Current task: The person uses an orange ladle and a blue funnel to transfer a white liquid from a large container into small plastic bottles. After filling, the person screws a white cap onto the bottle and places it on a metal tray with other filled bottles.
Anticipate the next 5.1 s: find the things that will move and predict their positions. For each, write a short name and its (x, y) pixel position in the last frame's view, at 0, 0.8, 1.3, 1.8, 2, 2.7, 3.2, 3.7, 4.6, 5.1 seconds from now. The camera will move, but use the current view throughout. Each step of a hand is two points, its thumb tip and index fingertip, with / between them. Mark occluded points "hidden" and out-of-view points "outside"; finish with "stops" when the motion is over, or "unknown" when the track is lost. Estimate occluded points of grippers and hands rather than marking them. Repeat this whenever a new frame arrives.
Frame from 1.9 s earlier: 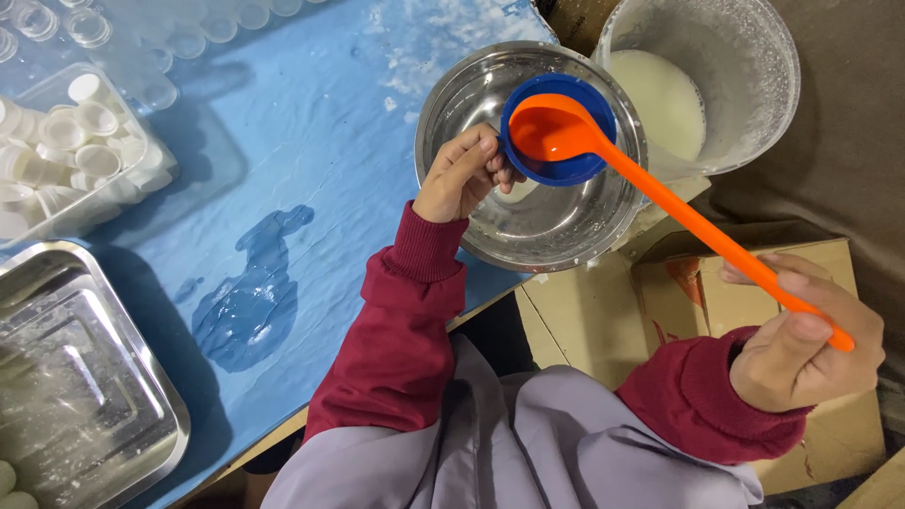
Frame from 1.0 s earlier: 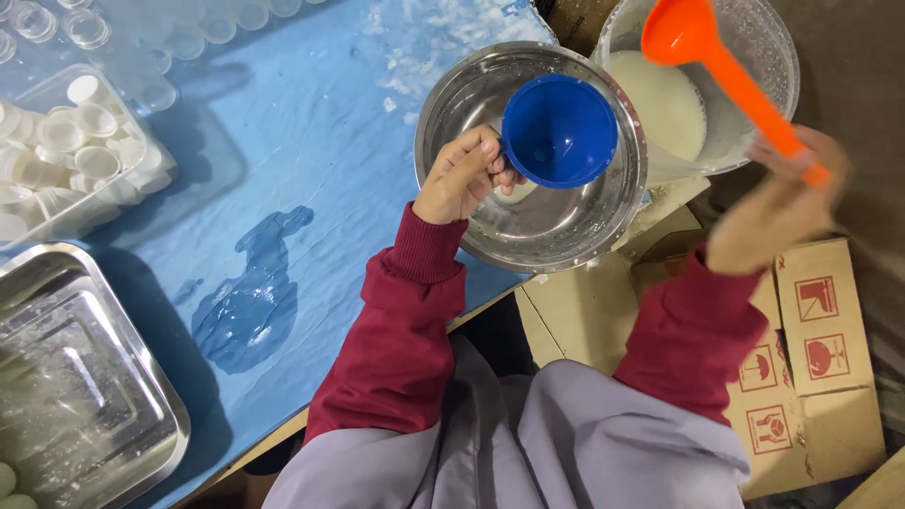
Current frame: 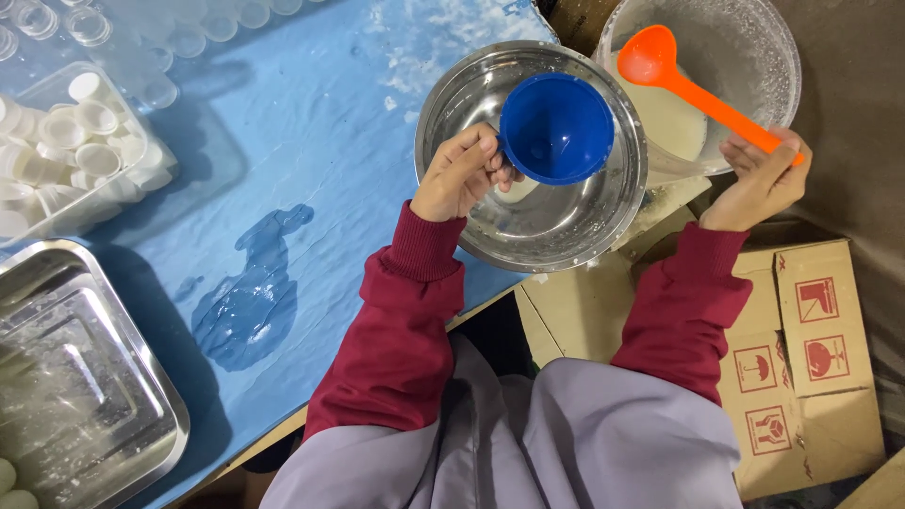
orange ladle: (700, 99) (755, 131) (709, 172) (667, 190) (653, 194) (647, 198) (649, 194) (655, 187) (769, 118) (602, 153)
blue funnel: (556, 130) (556, 132) (556, 134) (556, 135) (557, 131) (557, 128) (559, 127) (555, 132) (535, 110) (484, 91)
left hand: (492, 142)/(491, 163) (492, 144)/(495, 166) (491, 146)/(490, 167) (491, 146)/(493, 167) (491, 144)/(494, 166) (489, 143)/(491, 165) (487, 145)/(494, 168) (487, 148)/(492, 171) (462, 133)/(465, 157) (440, 105)/(454, 122)
right hand: (799, 143)/(769, 131) outside/(896, 195) (902, 302)/(864, 269) (831, 354)/(818, 322) (816, 347)/(797, 311) (804, 347)/(788, 314) (813, 346)/(795, 312) (808, 338)/(798, 309) (874, 278)/(862, 237) (707, 190)/(683, 176)

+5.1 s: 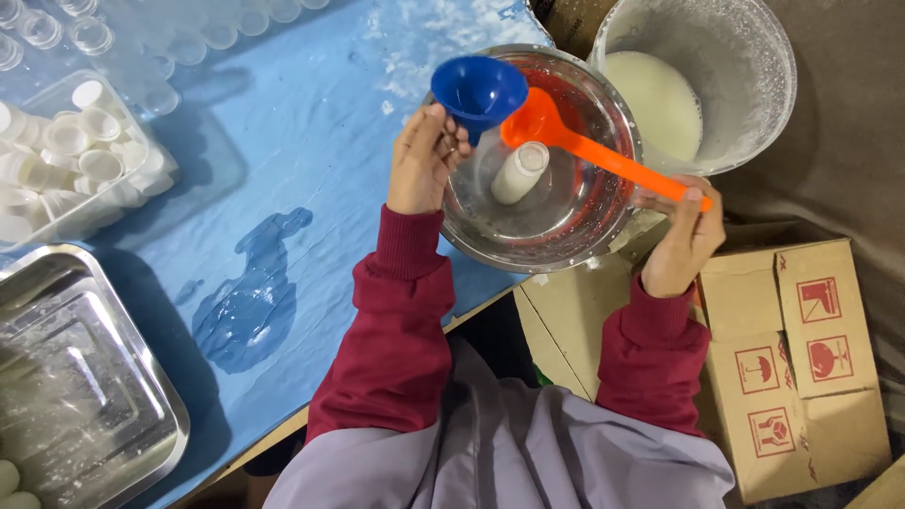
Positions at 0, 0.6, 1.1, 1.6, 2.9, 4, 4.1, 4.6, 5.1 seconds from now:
orange ladle: (597, 154) (581, 151) (560, 157) stops
blue funnel: (479, 95) (473, 125) (474, 127) (480, 134) (482, 172) stops
small plastic bottle: (519, 173) (519, 173) (507, 170) (511, 170) (538, 217) outside outside (48, 364) (26, 369)
left hand: (436, 110)/(450, 126) (469, 133)/(452, 110) (485, 145)/(476, 126) (497, 157)/(492, 136) (538, 224)/(547, 157) (222, 329)/(138, 314) (224, 320)/(144, 303) (222, 301)/(165, 286) (217, 305)/(162, 285)
right hand: (702, 189)/(678, 176) (636, 172)/(658, 157) (507, 169)/(525, 142) (533, 164)/(575, 149) (541, 197)/(588, 174) (113, 362)/(99, 322) (123, 351)/(108, 311) (69, 307)/(81, 247) (117, 164)/(130, 141)

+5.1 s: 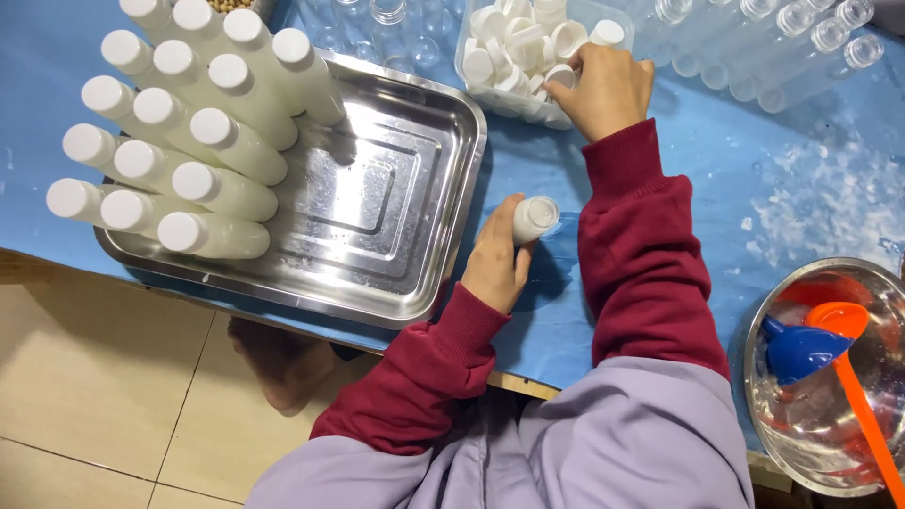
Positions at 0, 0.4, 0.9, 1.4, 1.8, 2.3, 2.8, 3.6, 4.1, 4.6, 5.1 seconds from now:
white screw cap: (561, 79) (613, 83) (625, 177) (545, 211) stops
left hand: (525, 243)/(521, 199) (527, 242)/(520, 201) (531, 235)/(520, 195) (554, 227)/(537, 185) (548, 228)/(537, 189) (548, 225)/(539, 190) (546, 226)/(538, 189) (547, 227)/(538, 186) (557, 225)/(538, 188) (554, 227)/(542, 187) (546, 230)/(542, 194)
right hand: (550, 80)/(575, 75) (611, 79)/(630, 82) (643, 171)/(606, 140) (536, 224)/(531, 189) (534, 229)/(537, 195) (542, 238)/(531, 198) (534, 231)/(541, 184) (545, 228)/(538, 197) (526, 234)/(551, 169) (537, 225)/(546, 202) (517, 215)/(568, 220)

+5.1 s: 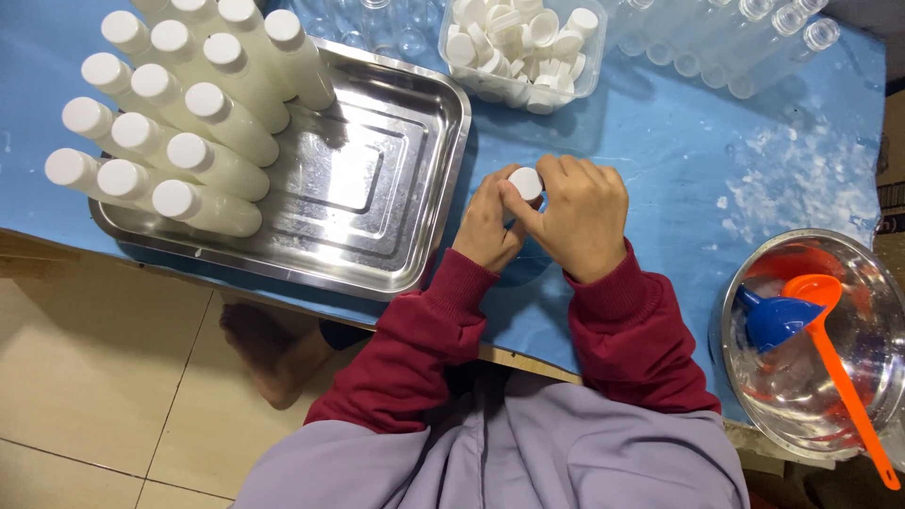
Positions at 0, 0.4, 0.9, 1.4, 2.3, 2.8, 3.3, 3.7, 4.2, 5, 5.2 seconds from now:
small plastic bottle: (516, 199) (513, 234) (515, 238) (522, 241) (519, 242) (547, 224) (567, 216) (557, 211) (601, 210) (578, 212) (623, 194)
white screw cap: (525, 184) (520, 226) (521, 231) (529, 233) (527, 234) (606, 205) (619, 179) (600, 170) (653, 168) (627, 179) hidden
left hand: (527, 205)/(522, 171) (538, 237)/(526, 207) (547, 232)/(524, 211) (538, 233)/(535, 213) (541, 227)/(529, 211) (556, 250)/(530, 197) (560, 260)/(534, 201) (548, 240)/(535, 214) (566, 266)/(553, 206) (560, 256)/(546, 206) (568, 263)/(541, 204)
right hand: (497, 185)/(546, 190) (496, 228)/(538, 214) (493, 227)/(546, 234) (505, 229)/(549, 242) (500, 239)/(544, 243) (584, 182)/(593, 222) (624, 159)/(610, 187) (591, 159)/(564, 184) (639, 169)/(599, 178) (602, 176)/(581, 188) (629, 162)/(595, 177)

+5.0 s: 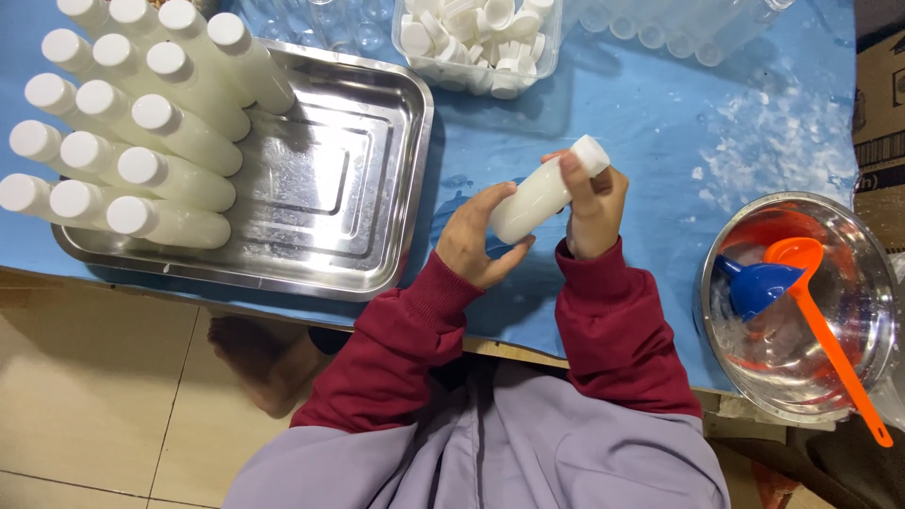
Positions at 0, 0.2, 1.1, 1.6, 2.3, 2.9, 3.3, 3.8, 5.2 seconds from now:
small plastic bottle: (544, 194) (591, 172) (554, 173) (567, 177) (540, 190) (442, 225) (266, 163) (247, 120) (261, 104)
white screw cap: (590, 156) hidden hidden hidden hidden (482, 197) (286, 134) (246, 90) (257, 80)
left hand: (531, 240)/(510, 190) (537, 246)/(503, 188) (545, 253)/(505, 189) (532, 236)/(500, 185) (504, 245)/(468, 190) (449, 262)/(420, 204) (301, 200)/(243, 151) (283, 167)/(222, 119) (317, 185)/(242, 127)
right hand: (564, 154)/(547, 169) (594, 139)/(561, 156) (587, 134)/(553, 158) (575, 143)/(534, 162) (550, 152)/(518, 171) (444, 212)/(463, 196) (241, 173)/(263, 127) (220, 117)/(242, 87) (265, 144)/(288, 115)

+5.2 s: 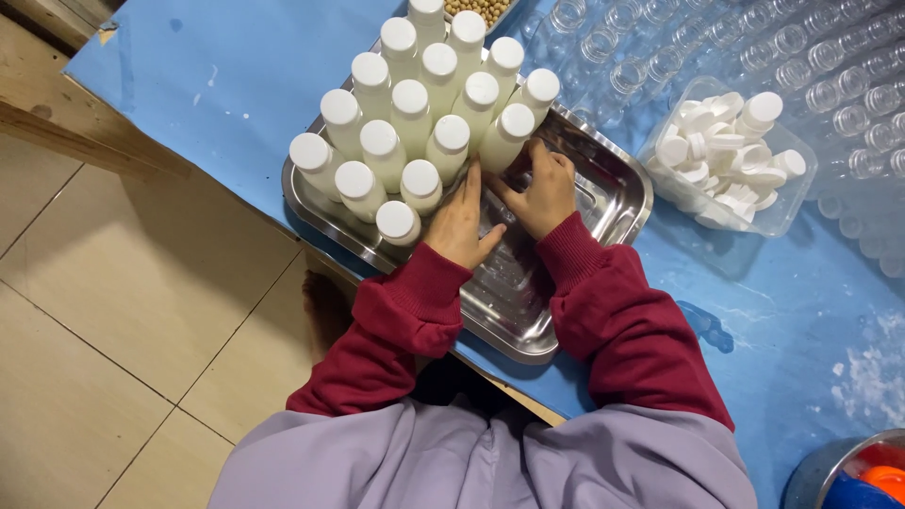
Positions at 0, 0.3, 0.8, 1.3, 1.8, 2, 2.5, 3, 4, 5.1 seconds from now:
blue funnel: (857, 496) (857, 496) (857, 496) (857, 496) (857, 496) (857, 496) (857, 496) (857, 496) (857, 496) outside
small plastic bottle: hidden hidden hidden hidden (896, 212) (896, 212) (896, 212) (896, 221) outside outside
left hand: (503, 226)/(476, 152) (501, 232)/(474, 156) (553, 277)/(545, 199) (725, 356)/(769, 319) (754, 269)/(746, 240) (775, 236)/(747, 206) (861, 229)/(780, 183) (841, 229)/(778, 184) (836, 461)/(847, 361) outside
right hand: (484, 174)/(517, 158) (486, 170)/(520, 162) (551, 241)/(569, 234) (742, 348)/(741, 346) (797, 305)/(808, 296) (787, 265)/(804, 251) (791, 214)/(804, 195) (775, 219)/(813, 193) (794, 389)/(866, 371) outside

